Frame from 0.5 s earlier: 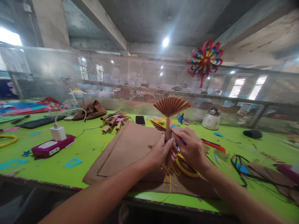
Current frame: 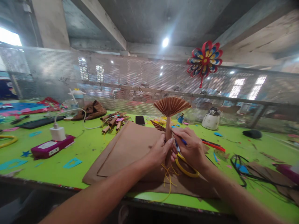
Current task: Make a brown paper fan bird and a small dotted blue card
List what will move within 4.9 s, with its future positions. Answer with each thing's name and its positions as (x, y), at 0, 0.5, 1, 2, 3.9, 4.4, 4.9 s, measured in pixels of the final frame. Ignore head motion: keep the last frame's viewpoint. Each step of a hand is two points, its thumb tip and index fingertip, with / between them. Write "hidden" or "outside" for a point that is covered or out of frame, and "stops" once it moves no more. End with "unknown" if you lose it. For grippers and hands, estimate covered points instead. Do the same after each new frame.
brown paper fan bird: (169, 124) (169, 125) (169, 125) (168, 126) (147, 128) (143, 132) (137, 136)
pleated brown paper wing: (178, 130) (178, 130) (178, 131) (178, 131) (154, 133) (151, 137) (147, 141)
left hand: (177, 142)/(178, 142) (175, 138)/(174, 141) (176, 139)/(173, 143) (174, 138)/(172, 140) (153, 132)/(150, 136) unknown
right hand: (175, 137)/(171, 135) (177, 135)/(173, 131) (177, 136)/(171, 132) (176, 136)/(175, 128) (173, 138)/(176, 142) (174, 141)/(175, 143) (175, 136)/(177, 139)

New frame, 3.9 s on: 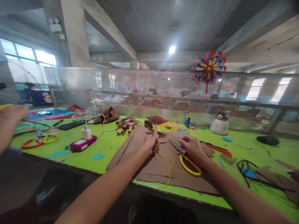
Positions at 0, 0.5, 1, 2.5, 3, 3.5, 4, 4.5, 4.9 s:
brown paper fan bird: (156, 131) (151, 134) (147, 137) stops
pleated brown paper wing: (162, 135) (158, 138) (155, 141) stops
right hand: (178, 140)/(181, 143) (179, 142)/(181, 145) (180, 138)/(182, 141) (176, 140)/(172, 140) (179, 140)/(175, 141) (179, 139)/(176, 141) (182, 138)/(180, 139) (180, 150)/(181, 152) (176, 160)/(175, 163)

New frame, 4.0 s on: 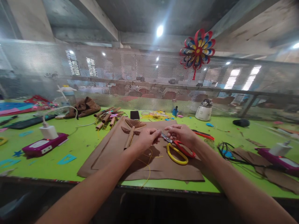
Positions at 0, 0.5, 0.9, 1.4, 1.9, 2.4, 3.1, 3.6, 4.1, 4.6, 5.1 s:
scissors with yellow and red handles: (174, 146) (174, 146) (174, 146) (174, 146) (174, 146) (174, 146) (174, 146) (174, 146) (174, 146) (172, 144) (162, 133)
left hand: (161, 131)/(161, 138) (160, 127)/(156, 133) (159, 127)/(156, 134) (168, 139)/(167, 141) outside (199, 194)/(201, 200) (159, 138)/(157, 143) (161, 145)/(158, 151) (161, 146)/(160, 150) (161, 146)/(160, 151) (169, 133)/(168, 134)
right hand: (168, 129)/(166, 130) (166, 142)/(167, 144) (162, 153)/(161, 155) (177, 132)/(178, 133) (237, 211)/(240, 215) (185, 149)/(186, 153) (166, 138)/(166, 140) (177, 124)/(175, 124) (204, 160)/(213, 168) (178, 153)/(176, 143) (162, 145)/(161, 134)

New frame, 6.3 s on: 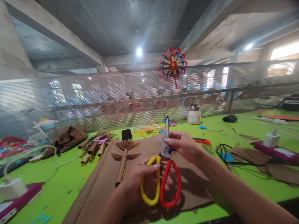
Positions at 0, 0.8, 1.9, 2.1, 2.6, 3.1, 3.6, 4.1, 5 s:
scissors with yellow and red handles: (164, 164) (162, 162) (168, 172) (168, 171) (167, 174) (167, 174) (169, 175) stops
red utility knife: (201, 141) hidden (198, 155) (198, 160) (191, 154) stops
left hand: (161, 167)/(168, 164) (160, 164)/(164, 165) (165, 172)/(175, 175) (165, 172)/(174, 176) (170, 177)/(177, 180) (169, 181)/(174, 179) (167, 183)/(175, 177) (168, 183)/(175, 181) (168, 184)/(176, 181)

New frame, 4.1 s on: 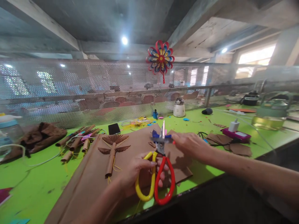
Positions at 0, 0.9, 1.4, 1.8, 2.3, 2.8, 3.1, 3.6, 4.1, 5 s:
scissors with yellow and red handles: (159, 159) (159, 160) (159, 160) (159, 159) (159, 159) (158, 158) (159, 159) (153, 154) (156, 155) (153, 154)
red utility knife: (175, 142) (176, 142) (181, 132) (178, 141) (179, 138) (181, 130) (183, 130) (187, 131) stops
left hand: (157, 167)/(164, 164) (157, 168)/(164, 165) (157, 169)/(164, 163) (156, 168)/(163, 162) (156, 168)/(164, 162) (156, 169)/(164, 163) (154, 165)/(163, 160) (148, 163)/(159, 156) (152, 166)/(161, 158) (151, 165)/(159, 155)
right hand: (180, 139)/(177, 140) (181, 136)/(179, 137) (184, 132)/(183, 135) (182, 137)/(181, 139) (183, 137)/(181, 138) (181, 138)/(180, 139) (183, 131)/(184, 132) (182, 123)/(182, 122) (158, 129)/(160, 137) (158, 128)/(156, 134)

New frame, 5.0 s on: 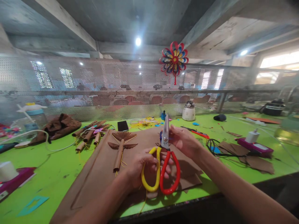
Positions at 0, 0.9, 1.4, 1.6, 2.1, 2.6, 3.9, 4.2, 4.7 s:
scissors with yellow and red handles: (164, 154) (159, 149) (163, 153) (159, 149) (177, 149) (195, 128) (191, 134) stops
left hand: (159, 164)/(168, 155) (152, 158)/(162, 151) (157, 161)/(166, 157) (155, 158)/(162, 150) (164, 158)/(169, 150) (153, 146)/(155, 144) (121, 141)/(121, 146) (133, 139)/(134, 144) (140, 148)/(140, 153)
right hand: (169, 128)/(166, 134) (176, 128)/(177, 137) (210, 171)/(209, 177) (169, 153)/(175, 159) (184, 145)/(186, 154) (194, 125)/(200, 128) (168, 131)/(167, 134) (165, 145)/(166, 148) (161, 147)/(162, 145)

